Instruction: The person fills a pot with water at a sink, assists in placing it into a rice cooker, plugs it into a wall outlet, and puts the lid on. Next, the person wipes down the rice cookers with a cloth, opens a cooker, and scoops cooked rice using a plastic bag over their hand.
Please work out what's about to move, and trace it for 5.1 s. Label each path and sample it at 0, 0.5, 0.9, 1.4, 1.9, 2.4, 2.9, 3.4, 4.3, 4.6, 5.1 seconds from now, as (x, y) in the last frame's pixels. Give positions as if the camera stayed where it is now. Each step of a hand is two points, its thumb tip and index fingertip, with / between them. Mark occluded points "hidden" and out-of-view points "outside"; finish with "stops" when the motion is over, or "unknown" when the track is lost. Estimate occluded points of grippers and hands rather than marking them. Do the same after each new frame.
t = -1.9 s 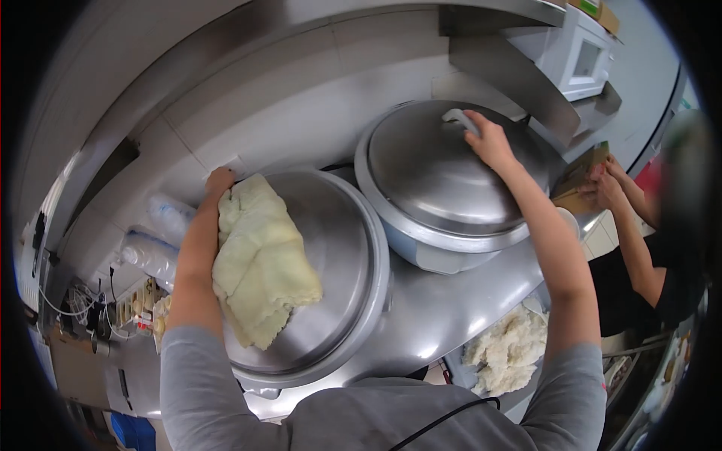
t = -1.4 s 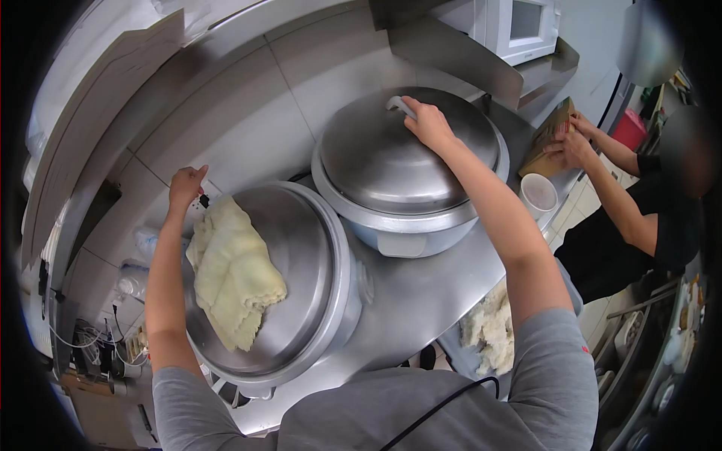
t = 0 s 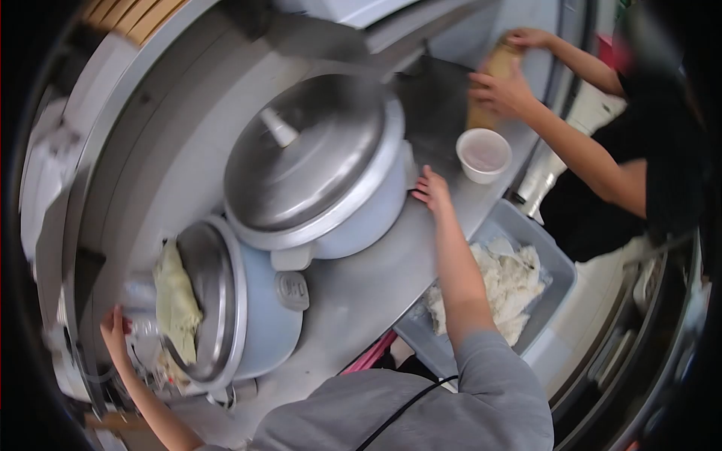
pale yellow cloth: (177, 302) (177, 302) (177, 302) (177, 302) (177, 302) (177, 302) (174, 295) (303, 354) (368, 92) (409, 121) (323, 276)
left hand: (116, 305)/(121, 309) (129, 372)/(134, 371) (173, 433)/(182, 437) (181, 427)/(187, 430) (162, 394)/(168, 397) (161, 388)/(163, 385) (180, 338)/(167, 321) (190, 448)/(178, 433) (298, 244)/(257, 213) (302, 243)/(260, 212) (264, 264)/(248, 248)
right hand: (425, 165)/(424, 171) (346, 242)/(377, 207) (347, 246)/(374, 212) (350, 310)/(365, 290) (388, 373)/(407, 362) (387, 369)/(402, 357) (211, 380)/(201, 370) (290, 385)/(306, 379) (325, 74)/(336, 64) (378, 89)/(393, 89) (287, 252)/(285, 236)

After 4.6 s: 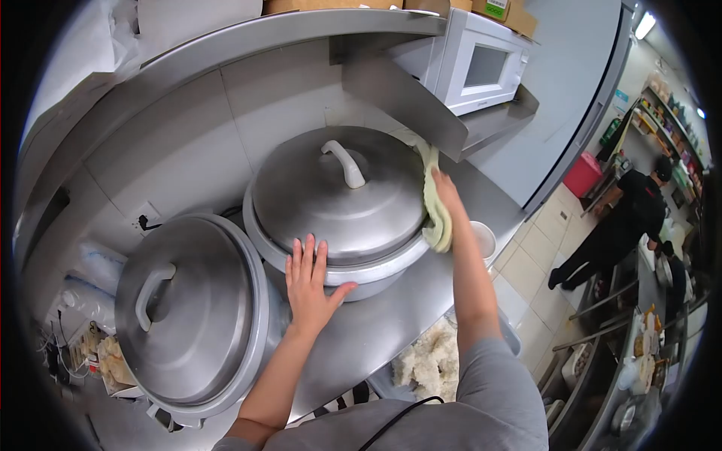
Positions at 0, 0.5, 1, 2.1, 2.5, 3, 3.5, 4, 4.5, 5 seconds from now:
pale yellow cloth: (434, 201) (381, 321) (305, 201) (355, 297) (317, 240) (207, 304) (207, 312) (237, 276) (145, 304) (136, 371)
left hand: (354, 285)/(322, 244) (308, 296)/(297, 275) (313, 334)/(309, 319) (224, 394)/(227, 390) (161, 399)/(161, 391) (131, 392)/(122, 382) (142, 375)/(130, 366) (131, 379)/(123, 366) (124, 389)/(121, 373) (77, 380)/(75, 370)
right hand: (431, 169)/(434, 171) (385, 294)/(379, 279) (271, 207)/(270, 188) (358, 324)/(366, 314) (342, 304)/(314, 282) (182, 327)/(180, 292) (159, 323)/(162, 307) (195, 281)/(196, 251) (103, 318)/(99, 297) (107, 400)/(102, 380)

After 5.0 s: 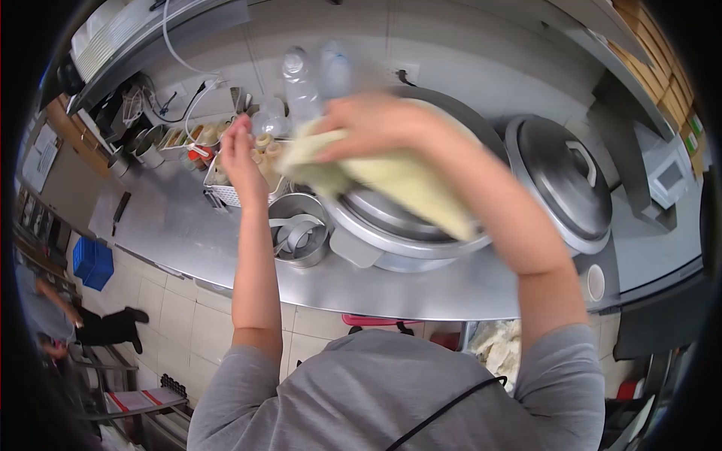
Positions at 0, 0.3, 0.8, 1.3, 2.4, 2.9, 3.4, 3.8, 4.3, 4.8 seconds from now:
pale yellow cloth: (384, 169) (383, 205) (519, 174) (565, 155) (506, 300) (514, 320) (489, 254) (497, 278) (470, 282) (460, 295)
left hand: (239, 127)/(245, 117) (250, 99)/(257, 90) (431, 111)/(424, 94) (441, 129)/(442, 113) (436, 123)/(429, 109) (321, 177)/(324, 148) (267, 250)/(269, 240) (259, 267)/(258, 259) (281, 280)/(281, 273) (222, 310)/(223, 304)
right hand: (325, 164)/(320, 145) (379, 252)/(353, 243) (515, 155)/(520, 146) (575, 138)/(579, 130) (497, 277)/(515, 267) (534, 312)/(540, 308) (497, 242)/(515, 240) (488, 275)/(494, 262) (451, 278)/(453, 262) (439, 294)/(452, 276)

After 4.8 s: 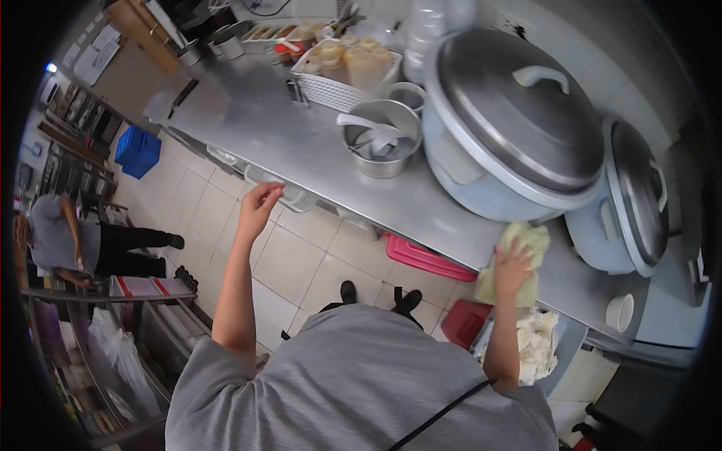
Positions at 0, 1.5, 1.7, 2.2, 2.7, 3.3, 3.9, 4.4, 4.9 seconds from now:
larger steel rice cooker lid: (519, 107) (519, 107) (519, 107) (519, 107) (519, 107) (519, 107) (521, 111) (612, 119) (641, 176)
pale yellow cloth: (516, 262) (311, 180) (377, 213) (513, 331) (604, 80) (594, 138) (561, 103) (643, 106) (662, 173)
left hand: (279, 192)/(282, 187) (216, 244)/(219, 244) (236, 221)/(240, 219) (379, 242)/(384, 237) (536, 345)/(541, 331) (565, 95)/(580, 82) (549, 77)/(565, 67) (644, 80)/(649, 68) (664, 161)/(670, 157)
right hand: (501, 250)/(518, 237) (289, 188)/(273, 182) (356, 223)/(337, 212) (539, 325)/(548, 309) (629, 67)/(670, 77) (522, 342)/(533, 339) (532, 366)/(536, 364) (574, 363)/(575, 361) (545, 391)/(546, 391)

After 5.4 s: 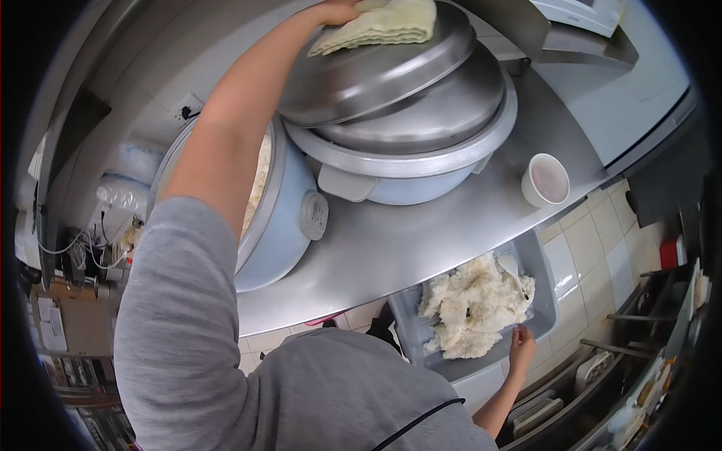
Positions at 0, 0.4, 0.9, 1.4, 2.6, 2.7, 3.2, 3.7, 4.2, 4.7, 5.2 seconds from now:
larger steel rice cooker lid: (372, 62) (355, 57) stops
clear plastic bag: hidden hidden hidden hidden hidden hidden hidden (109, 152) (92, 207) (115, 194) (199, 158)
left hand: (375, 19)/outside (219, 73)/(233, 31) (144, 305)/(143, 303) (141, 289)/(142, 282) (136, 408)/(136, 405) (138, 422)/(138, 418) (136, 411)/(137, 408) (130, 383)/(132, 381) (108, 249)/(84, 236) (121, 203)/(122, 189) (148, 274)/(133, 246)
right hand: (516, 330)/(519, 326) (511, 287)/(514, 277) (391, 231)/(394, 214) (367, 349)/(374, 339) (280, 307)/(283, 297) (208, 313)/(209, 303) (118, 202)/(113, 186) (98, 127)/(96, 125) (70, 166)/(70, 172) (123, 223)/(122, 217) (158, 132)/(168, 98)

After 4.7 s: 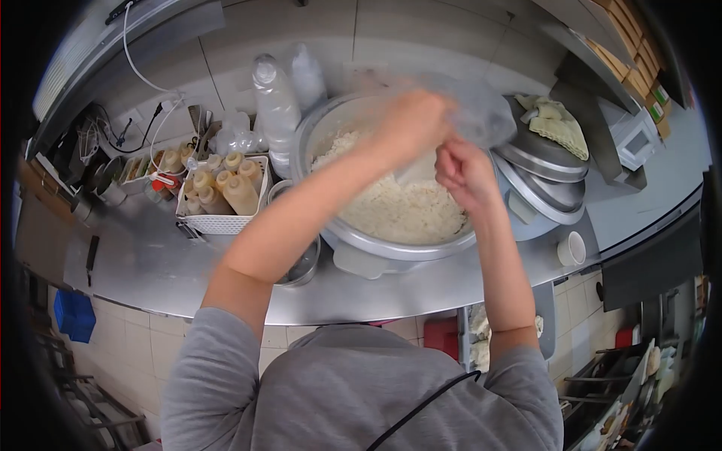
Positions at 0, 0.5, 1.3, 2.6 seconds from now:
clear plastic bag: (463, 113) (463, 140) (417, 136) (409, 133)
left hand: (444, 122)/(449, 111) (416, 211)/(414, 169) (317, 189)/(331, 180) (318, 189)/(330, 182)
right hand: (447, 143)/(422, 132) (442, 90)/(444, 68) (392, 127)/(385, 124) (381, 124)/(377, 127)

